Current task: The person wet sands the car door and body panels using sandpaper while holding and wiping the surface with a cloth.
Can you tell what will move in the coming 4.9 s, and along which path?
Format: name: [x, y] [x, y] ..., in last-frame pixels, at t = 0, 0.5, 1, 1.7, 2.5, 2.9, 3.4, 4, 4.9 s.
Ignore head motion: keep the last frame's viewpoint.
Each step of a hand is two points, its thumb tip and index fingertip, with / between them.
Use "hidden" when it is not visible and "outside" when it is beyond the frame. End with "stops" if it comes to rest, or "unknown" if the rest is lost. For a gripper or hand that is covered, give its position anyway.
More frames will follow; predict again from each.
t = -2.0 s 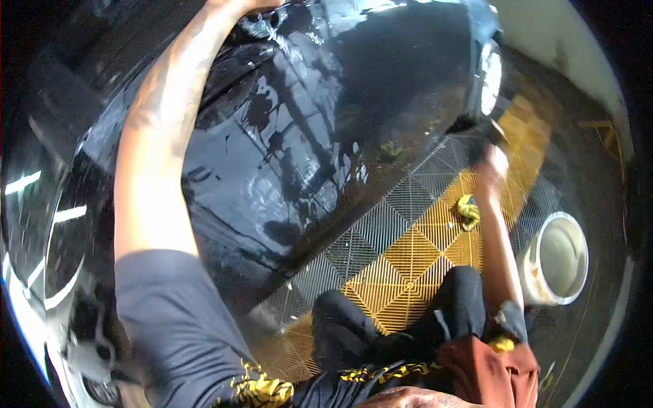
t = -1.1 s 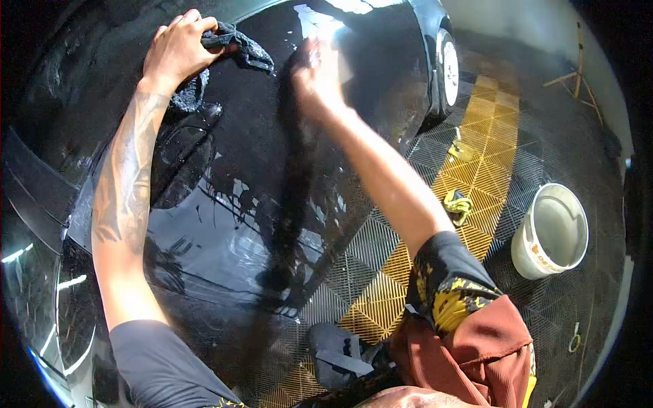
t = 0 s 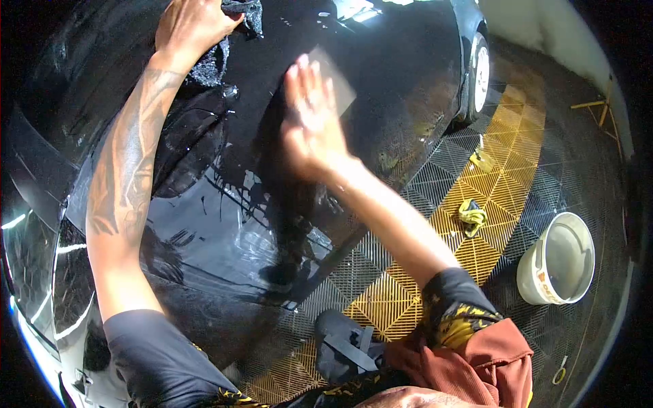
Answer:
grey sandpaper sheet: [331, 84] [372, 50] [370, 50] [352, 68] [380, 57] [383, 55] [401, 33] [363, 67] [370, 44]
left hand: [235, 9]/outside [227, 10]/outside [255, 23]/[236, 6] [241, 17]/outside [247, 16]/[239, 1] [250, 13]/outside [245, 13]/outside stops
right hand: [293, 129]/[296, 70] [321, 68]/[333, 26] [361, 65]/[370, 28] [306, 110]/[328, 57] [340, 89]/[354, 45] [352, 89]/[363, 45] [371, 46]/[383, 16] [324, 113]/[332, 59] [322, 73]/[342, 31]

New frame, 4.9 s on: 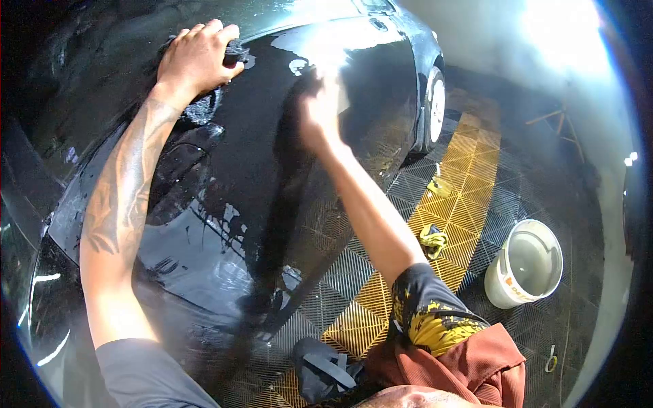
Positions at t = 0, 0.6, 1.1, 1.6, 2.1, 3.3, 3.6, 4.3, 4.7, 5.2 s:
grey sandpaper sheet: [337, 90] [286, 148] [284, 117] [267, 144] [295, 128] [337, 90] [327, 104] [338, 111] [342, 110] [342, 89]
dark grey cloth: [229, 61] [207, 101] [206, 101] [205, 98] [205, 97] [205, 91] [206, 90] [216, 57] stops
right hand: [294, 115]/[314, 77] [255, 192]/[256, 138] [251, 158]/[251, 104] [240, 199]/[236, 143] [260, 165]/[270, 115] [295, 107]/[314, 72] [288, 129]/[308, 86] [304, 142]/[318, 102] [309, 142]/[321, 102] [310, 115]/[322, 77]

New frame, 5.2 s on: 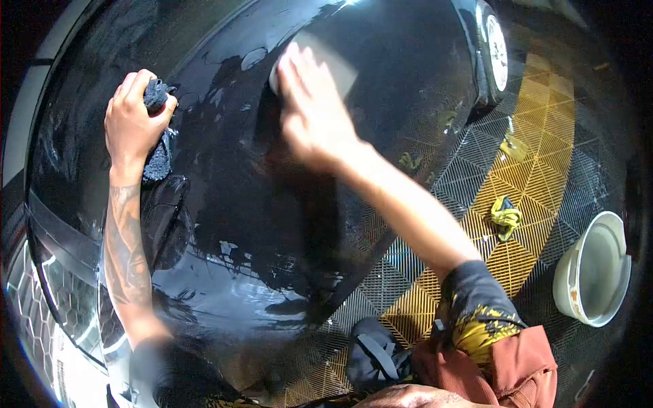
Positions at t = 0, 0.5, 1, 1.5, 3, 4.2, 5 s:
grey sandpaper sheet: [323, 66] [362, 36] [321, 92] [307, 92] [172, 137] [225, 93] [144, 123]
dark grey cloth: [156, 104] [158, 102] [159, 101] [163, 102] [151, 133] [109, 141] [85, 214]
left hand: [164, 91]/[152, 82] [167, 91]/[153, 79] [167, 90]/[153, 79] [167, 93]/[153, 81] [139, 95]/[120, 86] [132, 165]/[135, 153] [107, 247]/[102, 220]
right hand: [288, 116]/[287, 61] [308, 57]/[326, 17] [278, 139]/[289, 84] [275, 141]/[273, 85] [225, 168]/[178, 164] [190, 141]/[224, 91] [122, 158]/[133, 106]

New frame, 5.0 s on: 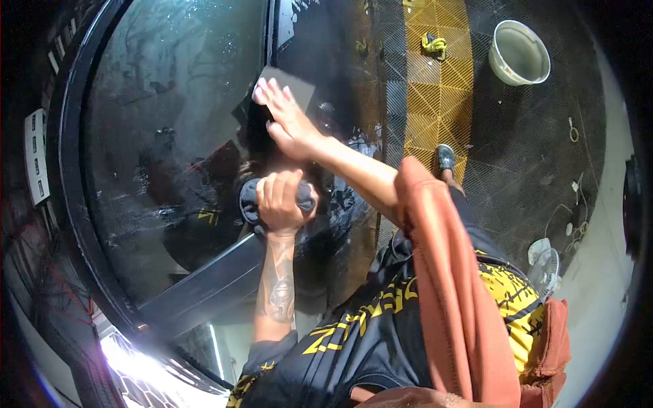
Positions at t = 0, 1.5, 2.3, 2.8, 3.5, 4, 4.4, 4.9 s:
grey sandpaper sheet: [289, 90] [305, 158] [288, 123] [307, 90] hidden hidden hidden hidden
dark grey cloth: [261, 200] [320, 221] [258, 212] [259, 211] [266, 207] [264, 209] [267, 224] [230, 280]
left hand: [310, 186]/[297, 172] [307, 186]/[308, 179] [302, 208]/[297, 191] [303, 209]/[297, 192] [304, 206]/[298, 191] [305, 207]/[297, 192] [311, 223]/[302, 216] [254, 288]/[234, 292]
right hand: [270, 128]/[258, 90] [328, 164]/[320, 153] [279, 153]/[286, 115] [284, 103]/[313, 89] [279, 88]/[290, 56] [277, 127]/[277, 88] [278, 141]/[274, 103] [283, 166]/[274, 130]

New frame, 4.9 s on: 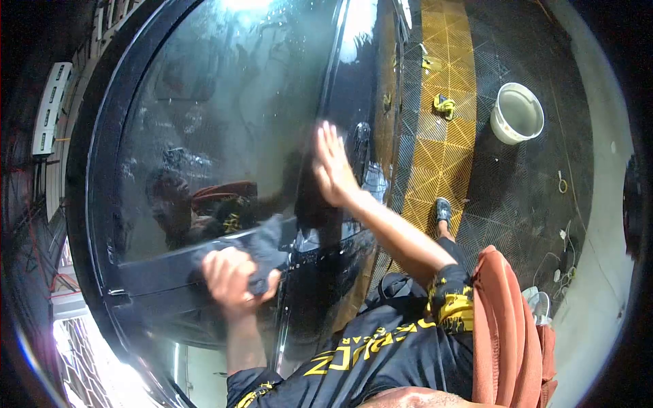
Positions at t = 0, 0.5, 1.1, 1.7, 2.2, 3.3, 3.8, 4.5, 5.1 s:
grey sandpaper sheet: hidden hidden hidden [323, 158] [327, 176] [355, 130] [354, 155] [359, 127] [359, 124]
dark grey cloth: [251, 255] [235, 270] [237, 268] stops
left hand: [275, 269]/[252, 268] [254, 281]/[229, 278] [255, 282]/[229, 278] [258, 287]/[227, 278] [254, 290]/[227, 282] [254, 290]/[225, 283] [257, 292]/[225, 281] [255, 286]/[226, 278] [258, 284]/[227, 275]
right hand: [318, 167]/[322, 130] [309, 213]/[315, 178] [316, 174]/[327, 141] [318, 177]/[325, 145] [320, 208]/[335, 173] [344, 148]/[363, 125] [344, 182]/[360, 154] [356, 150]/[365, 128] [356, 148]/[364, 124]

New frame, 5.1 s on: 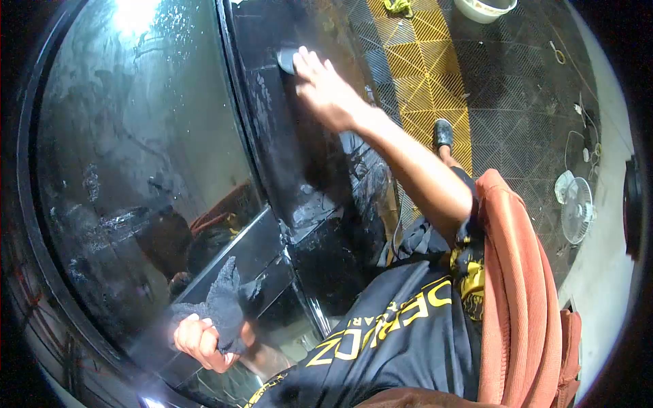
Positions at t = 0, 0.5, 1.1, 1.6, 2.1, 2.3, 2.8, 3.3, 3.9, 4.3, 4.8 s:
grey sandpaper sheet: [289, 61] [289, 80] [297, 122] [300, 80] [312, 128] [301, 94] [308, 116] [298, 85] [295, 84] [285, 90] [294, 132]
right hand: [299, 91]/[297, 58] [301, 113]/[299, 77] [312, 163]/[307, 111] [311, 123]/[309, 79] [323, 165]/[319, 119] [312, 134]/[310, 90] [323, 154]/[317, 108] [305, 122]/[308, 80] [304, 123]/[305, 81] [293, 125]/[294, 81] [304, 166]/[302, 119]

